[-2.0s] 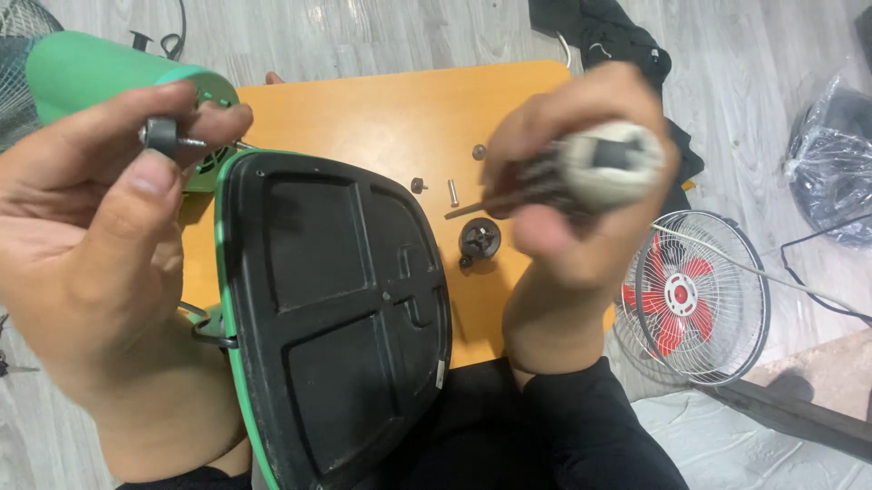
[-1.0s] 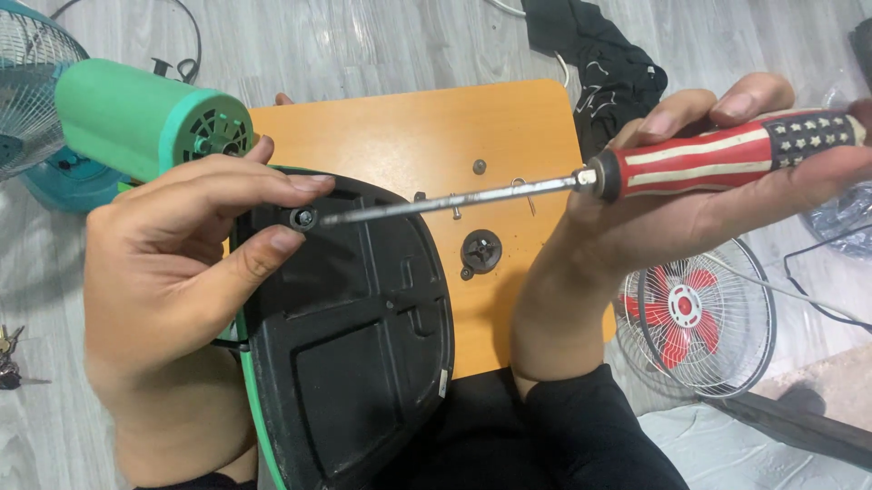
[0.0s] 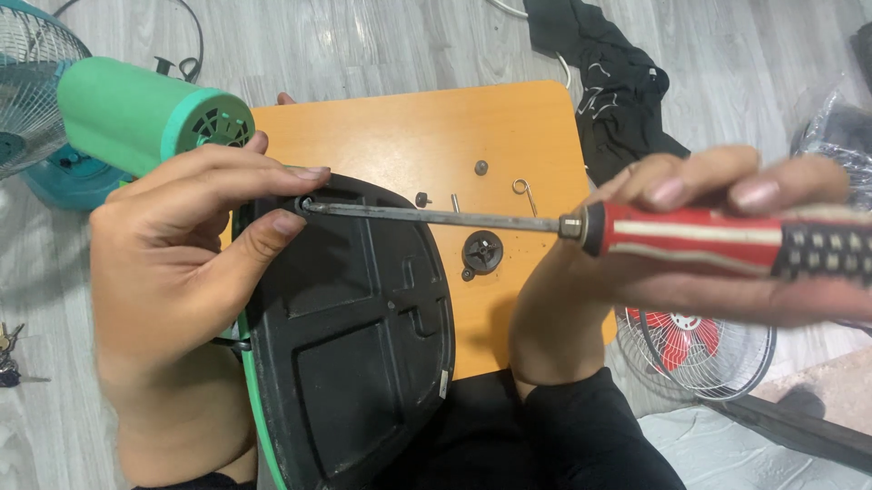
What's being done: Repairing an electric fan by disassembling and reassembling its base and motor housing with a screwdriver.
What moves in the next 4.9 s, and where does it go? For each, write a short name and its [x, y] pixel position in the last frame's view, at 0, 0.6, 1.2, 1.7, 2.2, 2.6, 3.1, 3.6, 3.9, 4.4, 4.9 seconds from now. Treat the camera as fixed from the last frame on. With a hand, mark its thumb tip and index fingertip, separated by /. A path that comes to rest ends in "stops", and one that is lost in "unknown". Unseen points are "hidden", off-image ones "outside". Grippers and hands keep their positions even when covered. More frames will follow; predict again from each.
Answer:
screwdriver with American flag handle: [602, 230] [586, 284] [537, 254] [467, 120] [455, 103] [499, 97] [502, 94] [484, 94] stops
black rubber foot with screw: [300, 206] [283, 199] [196, 197] [148, 196] [162, 200] [268, 188] [314, 176] [295, 175] [296, 177] [294, 179] [297, 184]
left hand: [310, 226]/[303, 183] [296, 218]/[285, 178] [192, 213]/[204, 165] [164, 215]/[167, 157] [198, 259]/[179, 134] [284, 260]/[188, 75] [287, 272]/[268, 133] [284, 277]/[259, 116] [286, 273]/[271, 139] [283, 276]/[280, 139] [283, 279]/[288, 141]
right hand: [721, 292]/[776, 198] [646, 364]/[781, 297] [755, 376]/[849, 263] [642, 99]/[629, 42] [594, 62]/[562, 32] [629, 49]/[607, 15] [619, 45]/outside [601, 44]/outside [603, 47]/outside [612, 48]/outside [613, 51]/outside

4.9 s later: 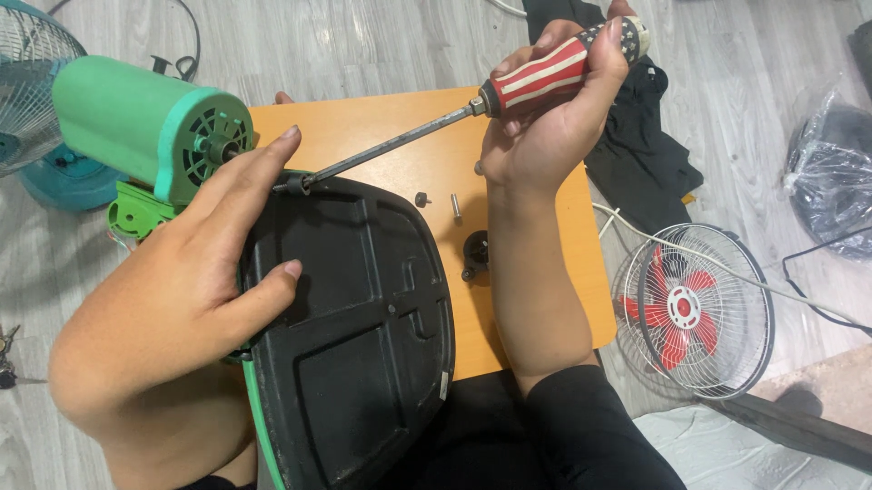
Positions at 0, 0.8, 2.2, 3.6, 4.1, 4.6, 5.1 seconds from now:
screwdriver with American flag handle: [490, 99] [496, 106] [534, 110] [529, 94] stops
black rubber foot with screw: [298, 184] [292, 199] [255, 167] [280, 177] [280, 176] [277, 177] [280, 187]
left hand: [284, 279]/[290, 140] [297, 252]/[290, 144] [273, 193]/[257, 112] [270, 196]/[272, 166] [271, 188]/[280, 162] [270, 183]/[279, 160] [267, 199]/[281, 168]
right hand: [615, 51]/outside [635, 56]/[668, 2] [698, 84]/[718, 15] [677, 82]/[632, 69] [671, 76]/[627, 66] [666, 78]/[623, 68] [661, 100]/[643, 69]

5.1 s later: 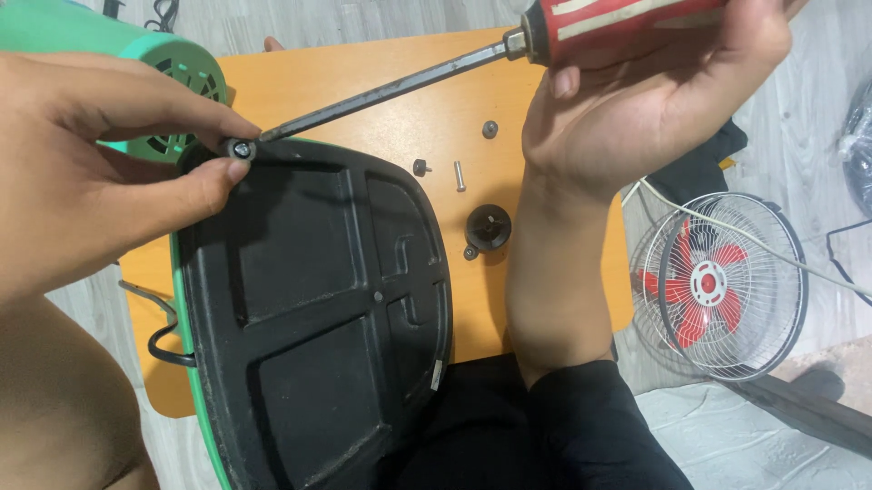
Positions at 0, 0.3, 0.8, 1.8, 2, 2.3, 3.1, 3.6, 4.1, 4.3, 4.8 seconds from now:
screwdriver with American flag handle: [542, 33] [524, 40] [513, 49] [497, 54] [501, 50] [518, 55] [527, 70] [528, 63] [516, 61] [519, 66] [519, 88]
black rubber foot with screw: [238, 148] [235, 150] [235, 154] [234, 159] [234, 163] [242, 171] [236, 168] [245, 169] [225, 167] stops
left hand: [224, 163]/[237, 124] [227, 169]/[234, 129] [228, 171]/[236, 133] [230, 169]/[230, 133] [230, 170]/[226, 128] [232, 186]/[229, 142] [227, 189]/[225, 140] [239, 188]/[224, 141] [215, 187]/[210, 139] [217, 193]/[218, 146] [215, 202]/[219, 157]
right hand: [731, 31]/outside [716, 39]/outside [698, 52]/outside [745, 68]/outside [743, 59]/outside [762, 69]/outside [799, 72]/outside [798, 73]/outside [825, 96]/outside [832, 94]/outside [812, 111]/outside

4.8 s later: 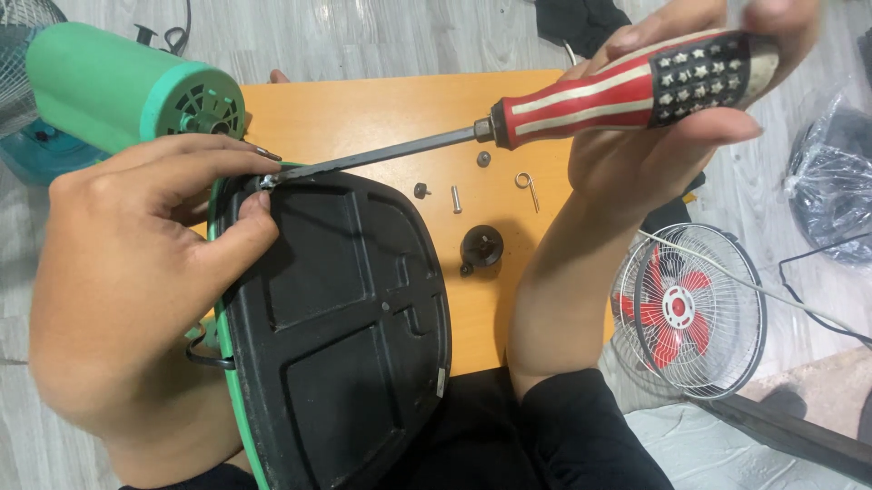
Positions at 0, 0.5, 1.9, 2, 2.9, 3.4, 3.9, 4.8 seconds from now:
screwdriver with American flag handle: [518, 121] [508, 109] [508, 110] [507, 109] [505, 131] [509, 139] [509, 128] [508, 127]
left hand: [252, 208]/[258, 169] [251, 203]/[249, 162] [246, 209]/[244, 158] [243, 205]/[240, 158] [246, 206]/[249, 159] [250, 208]/[247, 157] [255, 211]/[256, 152] [252, 206]/[259, 150]
right hand: [750, 147]/[773, 13] [712, 95]/outside [693, 115]/outside [695, 124]/outside [690, 188]/[742, 58] [708, 169]/[748, 66] [680, 120]/[719, 33] [695, 135]/[720, 21]

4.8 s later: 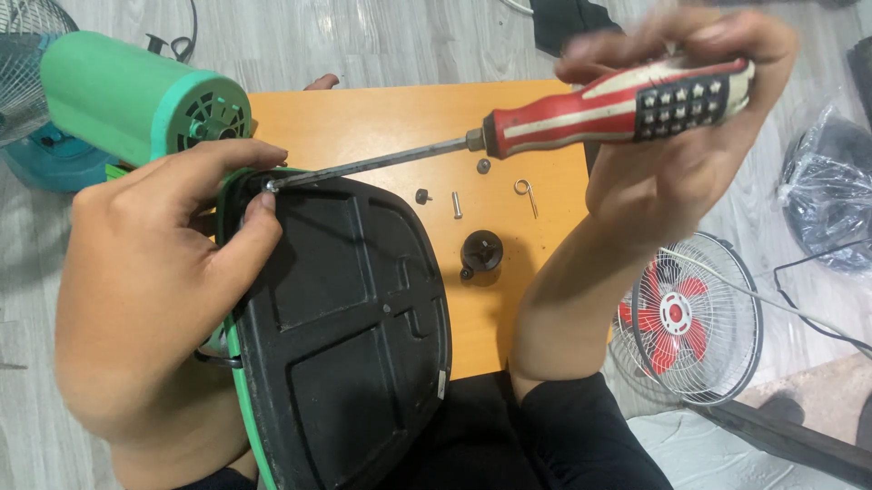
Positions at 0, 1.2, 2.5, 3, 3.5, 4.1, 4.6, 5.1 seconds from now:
screwdriver with American flag handle: [510, 132] [511, 156] [488, 131] [552, 142] [563, 220] [558, 186] [561, 177] [558, 158]
black rubber foot with screw: [268, 186] [267, 191] [257, 175] [283, 200] [302, 190] stops
left hand: [259, 208]/[266, 155] [262, 214]/[271, 151] [258, 247]/[246, 158] [275, 268]/[283, 171] [293, 251]/[298, 166] [285, 252]/[287, 165] stops
right hand: [689, 140]/[712, 31] [662, 199]/[728, 66] [624, 162]/[753, 63] [743, 242]/[840, 120] [828, 356]/[800, 161] [784, 255]/outside [769, 221]/[830, 93] [759, 192]/[822, 69]

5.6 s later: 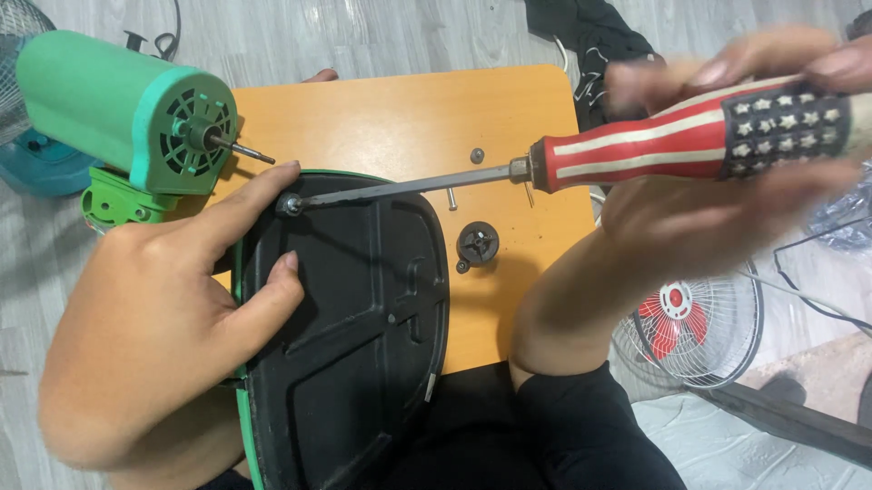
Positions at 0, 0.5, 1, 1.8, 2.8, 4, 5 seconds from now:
screwdriver with American flag handle: [567, 161] [558, 175] [555, 184] [563, 190] [572, 184] [563, 196] [560, 185]
right hand: [833, 189]/[822, 65] [843, 231]/[817, 102] [747, 223]/[862, 115] [818, 225]/[798, 134] [792, 195]/[836, 116] [746, 244]/[829, 119] [807, 244]/[837, 131]

